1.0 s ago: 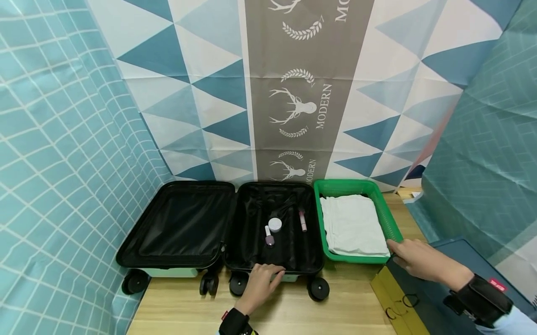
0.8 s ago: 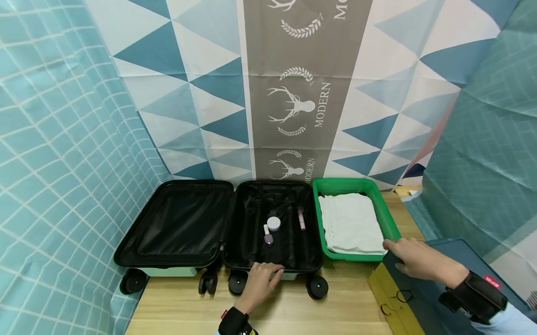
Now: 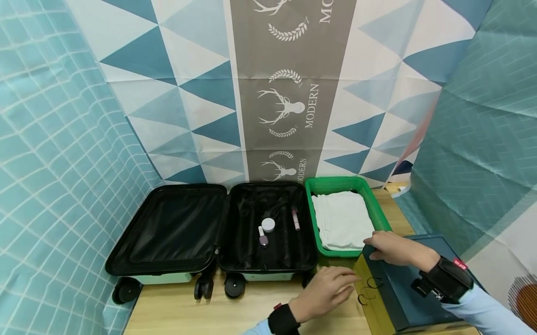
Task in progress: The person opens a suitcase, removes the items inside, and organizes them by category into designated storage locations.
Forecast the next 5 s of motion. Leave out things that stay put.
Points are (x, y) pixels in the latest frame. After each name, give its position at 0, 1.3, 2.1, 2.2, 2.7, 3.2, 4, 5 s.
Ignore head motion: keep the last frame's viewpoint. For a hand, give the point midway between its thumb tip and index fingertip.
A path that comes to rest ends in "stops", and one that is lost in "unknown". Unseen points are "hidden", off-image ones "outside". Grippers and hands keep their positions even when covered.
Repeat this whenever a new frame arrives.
white round jar: (268, 224) (268, 224) (268, 224) (268, 224) (272, 225) (286, 212) (366, 274) (367, 286)
blue drawer: (378, 282) (359, 284) stops
left hand: (352, 288) (322, 293) (279, 199) (276, 203) (270, 228) (282, 216) (365, 284) (334, 280)
right hand: (365, 258) (369, 247) (370, 248) stops

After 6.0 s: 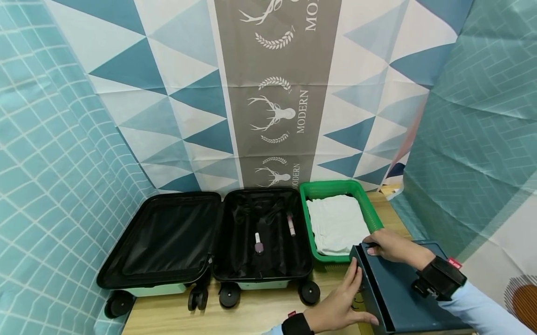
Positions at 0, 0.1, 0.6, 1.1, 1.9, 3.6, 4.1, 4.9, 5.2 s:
purple bottle with white cap: (258, 244) (258, 244) (258, 244) (258, 244) (258, 244) hidden hidden (313, 235) (340, 259)
yellow drawer: hidden hidden (365, 295) (365, 295) (354, 295) stops
left hand: (366, 295) (368, 295) (359, 293) (360, 315) (341, 308) (264, 241) (260, 250) (312, 243) (343, 264)

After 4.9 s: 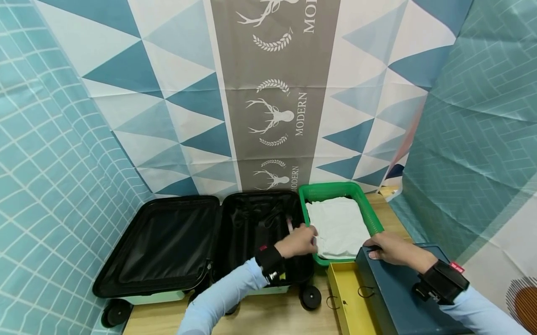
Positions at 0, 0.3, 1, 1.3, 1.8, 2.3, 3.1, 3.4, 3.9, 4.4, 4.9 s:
purple bottle with white cap: (314, 239) (341, 264) (345, 273) (347, 277) (349, 283) (349, 283) hidden hidden hidden hidden hidden
yellow drawer: (351, 299) (351, 299) (351, 299) (351, 299) (351, 299) (354, 303) (366, 298) stops
left hand: (312, 247) (344, 269) (351, 278) (353, 286) (350, 278) (342, 304) (364, 299) (361, 298) (361, 321) (352, 326) (345, 324)

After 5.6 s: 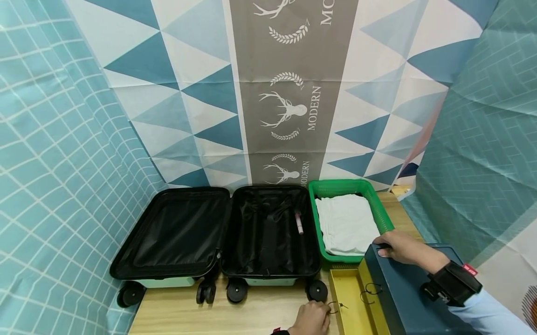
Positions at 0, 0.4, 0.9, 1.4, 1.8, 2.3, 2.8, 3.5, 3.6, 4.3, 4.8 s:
pink lip gloss tube: (299, 222) (299, 222) (298, 219) (298, 215) (299, 218) hidden hidden (343, 269) (348, 281) hidden hidden
left hand: (326, 320) (336, 290) (307, 209) (300, 226) (302, 232) (302, 230) (298, 213) (345, 271) (351, 282) (357, 293) (357, 298)

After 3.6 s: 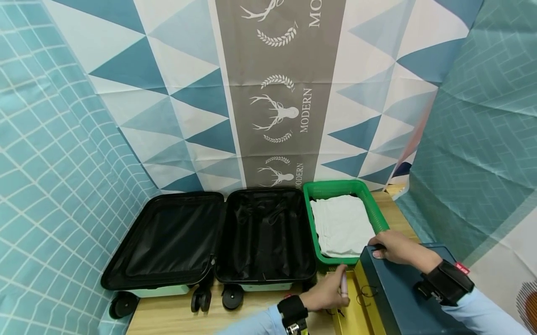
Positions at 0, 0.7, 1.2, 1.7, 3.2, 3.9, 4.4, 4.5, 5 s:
blue and yellow drawer cabinet: (409, 291) (409, 290) (409, 290) (409, 290) (409, 292) (419, 293) (434, 287) (436, 286) (449, 280)
yellow drawer: (349, 306) (349, 306) (349, 306) (349, 306) (362, 306) (378, 311) stops
left hand: (346, 285) (354, 296) (354, 300) (354, 297) (361, 299) (363, 292) (343, 269) stops
right hand: (370, 259) (369, 259) (369, 259) (370, 258) (373, 256) (378, 275) unknown

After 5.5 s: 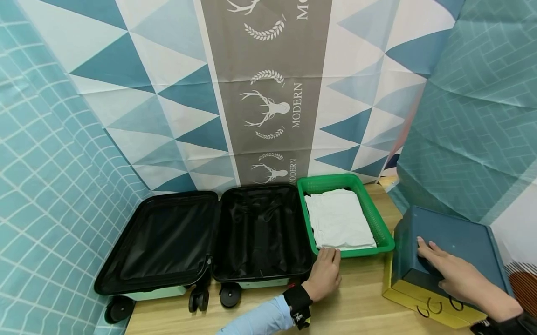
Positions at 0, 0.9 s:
blue and yellow drawer cabinet: (445, 266) (431, 226)
right hand: (427, 268) (424, 232)

